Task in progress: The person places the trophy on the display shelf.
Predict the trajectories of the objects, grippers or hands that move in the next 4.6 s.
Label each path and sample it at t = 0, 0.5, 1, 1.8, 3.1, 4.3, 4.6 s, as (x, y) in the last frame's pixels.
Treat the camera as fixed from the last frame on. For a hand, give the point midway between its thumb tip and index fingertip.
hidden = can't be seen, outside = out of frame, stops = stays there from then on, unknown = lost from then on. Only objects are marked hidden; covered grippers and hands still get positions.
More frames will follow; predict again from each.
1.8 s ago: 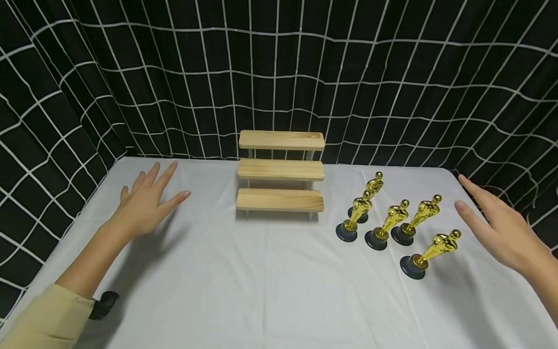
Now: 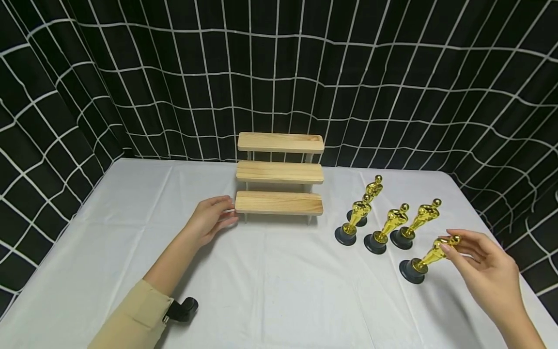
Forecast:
gold trophy with black base: (429, 258) (431, 248) (437, 233) (437, 194) (364, 143) (280, 115) (269, 114)
right hand: (439, 233) (445, 223) (451, 207) (452, 164) (377, 114) (292, 91) (281, 93)

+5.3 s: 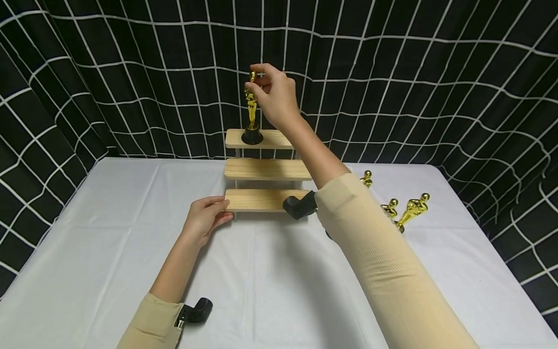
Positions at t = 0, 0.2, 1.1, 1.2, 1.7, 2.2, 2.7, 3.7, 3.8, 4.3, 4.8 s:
right hand: (264, 86) (265, 86) (282, 92) (285, 95) (292, 110) (302, 129) (316, 149) (350, 169) (356, 169) (382, 171) (392, 177)

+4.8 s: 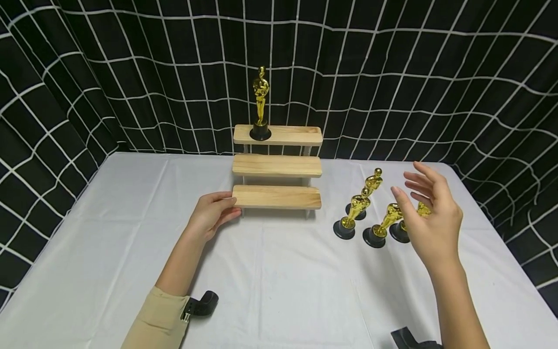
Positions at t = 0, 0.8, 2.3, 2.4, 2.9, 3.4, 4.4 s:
gold trophy with black base: (385, 223) (385, 223) (385, 221) (386, 220) (392, 202) (397, 179) (375, 136)
right hand: (404, 176) (402, 186) (398, 199) (398, 197) (404, 178) (411, 156) (389, 112)

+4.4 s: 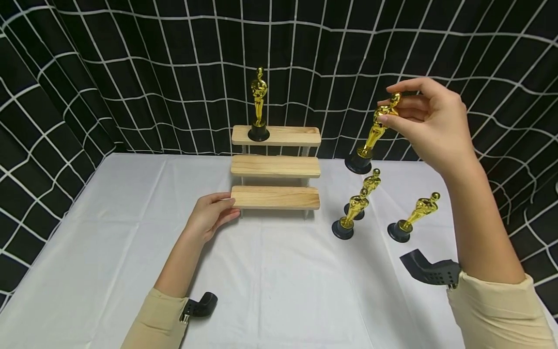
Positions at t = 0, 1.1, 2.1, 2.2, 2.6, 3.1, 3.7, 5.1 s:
gold trophy with black base: (373, 137) (331, 113) (302, 104) (300, 104) stops
right hand: (387, 113) (343, 92) (314, 83) (311, 84) (307, 88) (312, 88) (318, 98) (338, 144)

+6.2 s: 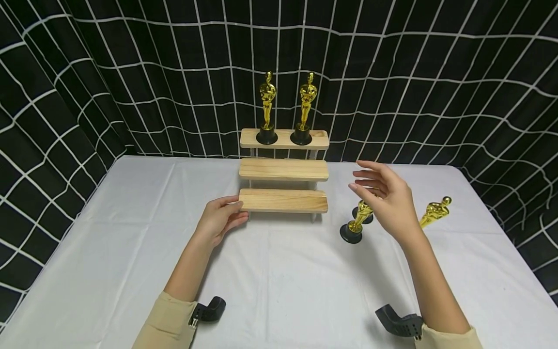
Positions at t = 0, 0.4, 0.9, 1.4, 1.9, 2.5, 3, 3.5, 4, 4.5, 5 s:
gold trophy with black base: (359, 218) (359, 218) (359, 218) (359, 217) (358, 216) (353, 213) (349, 207) (344, 198) (342, 192) (339, 182) (330, 174)
right hand: (359, 174) (361, 184) (358, 192) (355, 197) (357, 196) (353, 190) (348, 185) (344, 176) (341, 170) (335, 162) (329, 154)

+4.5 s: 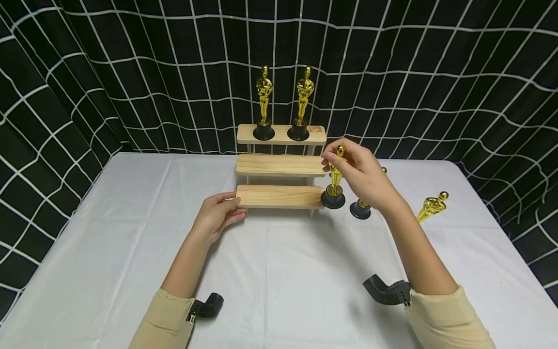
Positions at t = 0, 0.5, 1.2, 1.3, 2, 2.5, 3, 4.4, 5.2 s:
gold trophy with black base: (336, 178) (327, 171) (310, 162) (307, 161) (292, 150) (283, 139) (270, 137) (263, 139) (263, 139)
right hand: (333, 158) (326, 150) (311, 142) (309, 141) (295, 129) (285, 119) (274, 117) (273, 119) (299, 135)

